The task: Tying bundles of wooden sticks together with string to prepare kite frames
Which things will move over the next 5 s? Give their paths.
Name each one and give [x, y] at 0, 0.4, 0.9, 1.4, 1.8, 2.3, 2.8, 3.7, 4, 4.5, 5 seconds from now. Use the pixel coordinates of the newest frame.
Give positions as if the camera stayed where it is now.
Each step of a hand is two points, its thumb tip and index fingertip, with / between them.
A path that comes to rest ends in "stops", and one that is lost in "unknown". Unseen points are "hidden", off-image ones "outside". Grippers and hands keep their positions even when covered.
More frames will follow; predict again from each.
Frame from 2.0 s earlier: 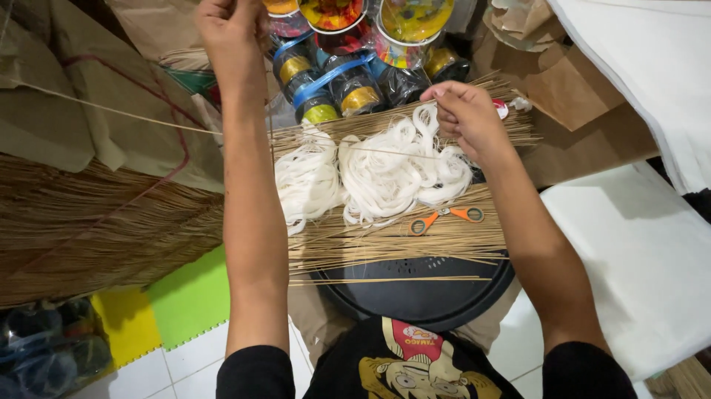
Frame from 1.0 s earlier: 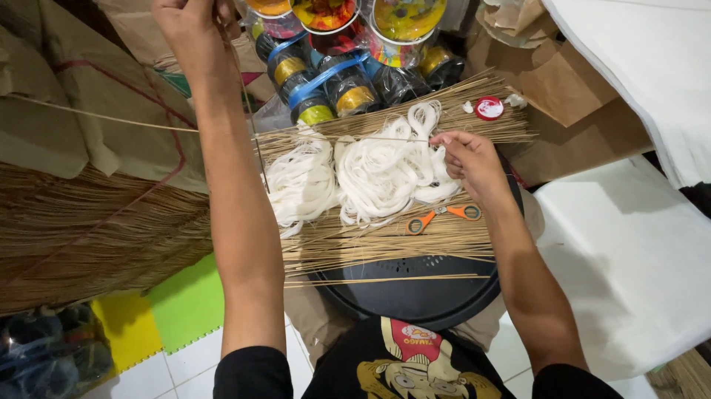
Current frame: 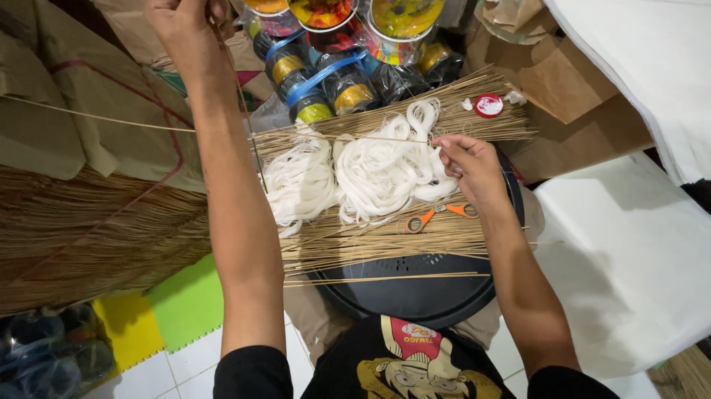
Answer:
crossed-stick kite frame with string: [253, 133] [253, 134] [254, 133] [255, 134] [255, 134] [256, 131] [265, 136] [305, 185] stops
left hand: outside/[202, 10] outside outside/[202, 4] outside/[208, 11] outside/[207, 9] outside/[208, 5] outside/[248, 20] [446, 182]/[451, 176] [442, 184]/[453, 181] stops
right hand: [442, 143]/[433, 141] [444, 145]/[434, 143] [443, 143]/[431, 143] [443, 141]/[432, 141] [440, 138]/[439, 140] [442, 138]/[434, 140] [451, 142]/[443, 145] [463, 180]/[459, 176] [463, 185]/[458, 182] stops

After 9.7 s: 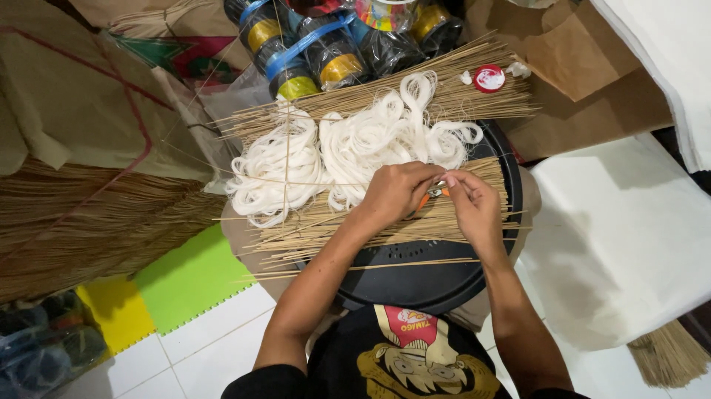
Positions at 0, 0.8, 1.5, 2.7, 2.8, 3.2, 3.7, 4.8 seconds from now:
crossed-stick kite frame with string: [287, 183] [283, 183] [281, 180] [275, 178] [276, 177] [271, 172] [275, 172] [269, 172]
left hand: [435, 177]/[446, 173] [432, 182]/[440, 181] [428, 181]/[437, 179] [421, 181]/[430, 181] [422, 186]/[432, 186] [418, 185]/[427, 182] [422, 178]/[430, 176] [421, 177]/[428, 174]
right hand: [450, 178]/[437, 172] [446, 179]/[437, 177] [447, 177]/[441, 177] [442, 187]/[430, 191] [443, 183]/[432, 184] [438, 190]/[427, 191] [439, 183]/[428, 185] [447, 174]/[436, 174]

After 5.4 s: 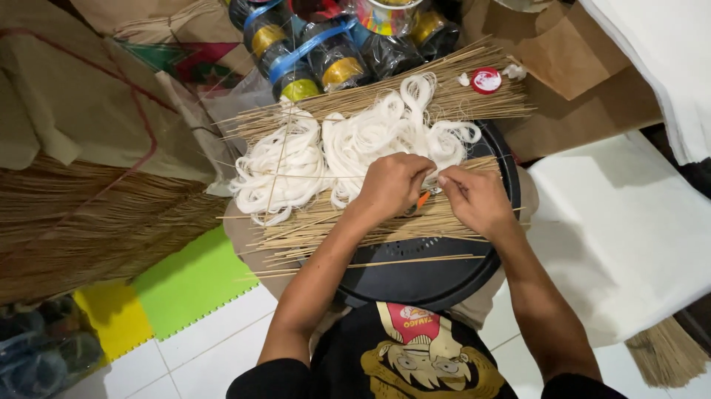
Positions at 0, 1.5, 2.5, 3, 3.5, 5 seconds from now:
crossed-stick kite frame with string: [277, 175] [272, 171] [275, 165] [293, 164] [316, 161] [346, 165]
left hand: [425, 174]/[434, 173] [422, 175]/[430, 175] [420, 120]/[427, 114] [441, 17]/[450, 10] [423, 10]/[431, 4] [408, 43]/[405, 63]
right hand: [447, 178]/[436, 182] [444, 174]/[441, 183] [433, 184]/[421, 191] [422, 198]/[413, 212] [420, 203]/[410, 216] [389, 201]/[378, 210]

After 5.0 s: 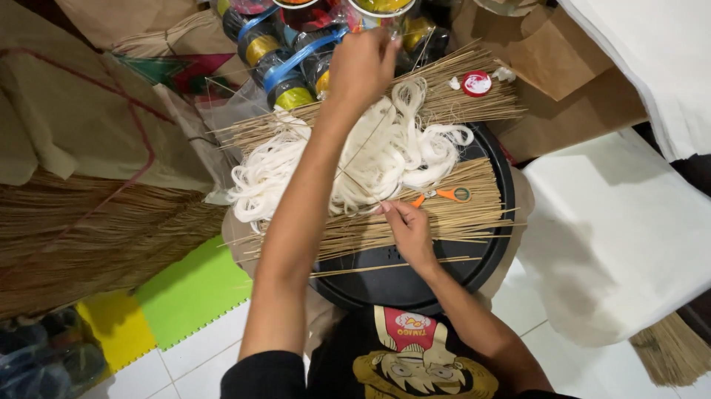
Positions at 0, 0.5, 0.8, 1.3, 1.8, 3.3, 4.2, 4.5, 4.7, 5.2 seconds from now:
crossed-stick kite frame with string: [341, 170] [346, 170] [343, 151] [346, 88] [381, 119] [386, 97] [380, 120] [373, 113] [371, 109] [383, 104]
left hand: [400, 48]/[397, 68] [372, 195]/[370, 197] [366, 171]/[371, 173] [397, 109]/[413, 104] [428, 127]/[432, 136] [413, 77]/[425, 65] [384, 88]/[390, 100] [374, 73]/[381, 83] [375, 60]/[376, 73] [389, 69]/[388, 61]
right hand: [386, 205]/[375, 213] [397, 203]/[389, 210] [420, 197]/[405, 196] [461, 120]/[443, 121] [493, 119]/[464, 124] [445, 46]/[445, 53] [385, 60]/[386, 63] [371, 44]/[382, 60] [366, 29]/[379, 50] [377, 35]/[386, 49]

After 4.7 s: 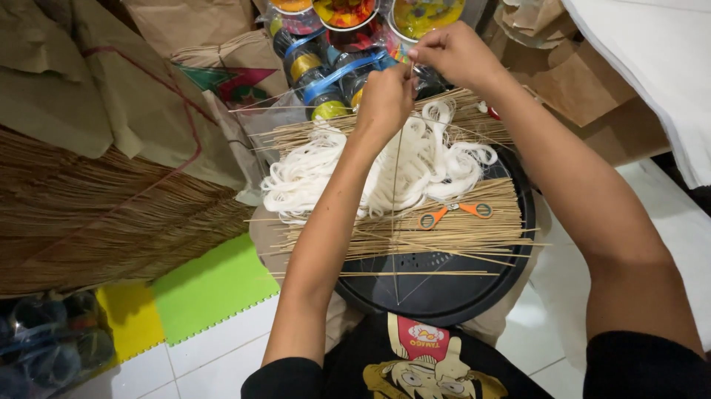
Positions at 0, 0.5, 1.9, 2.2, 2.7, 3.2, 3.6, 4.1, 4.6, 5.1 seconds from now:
crossed-stick kite frame with string: [403, 122] [414, 119] [427, 102] [393, 108] [337, 143] [340, 139] [328, 143] [318, 147] [312, 154] [309, 167]
left hand: [411, 79]/[411, 91] [423, 88]/[422, 81] [438, 89]/[457, 58] [409, 99]/[439, 91] [375, 178]/[379, 185] [408, 150]/[408, 137] [431, 128]/[431, 124] [460, 119]/[454, 108] [444, 131]/[457, 118] [439, 159]/[454, 151]
right hand: [407, 52]/[416, 70] [415, 57]/[421, 70] [456, 40]/[461, 54] [450, 76]/[448, 87] [480, 142]/[479, 142] [470, 128]/[484, 110] [460, 119]/[458, 114] [493, 116]/[492, 115] [522, 139]/[520, 141] [461, 163]/[460, 144]

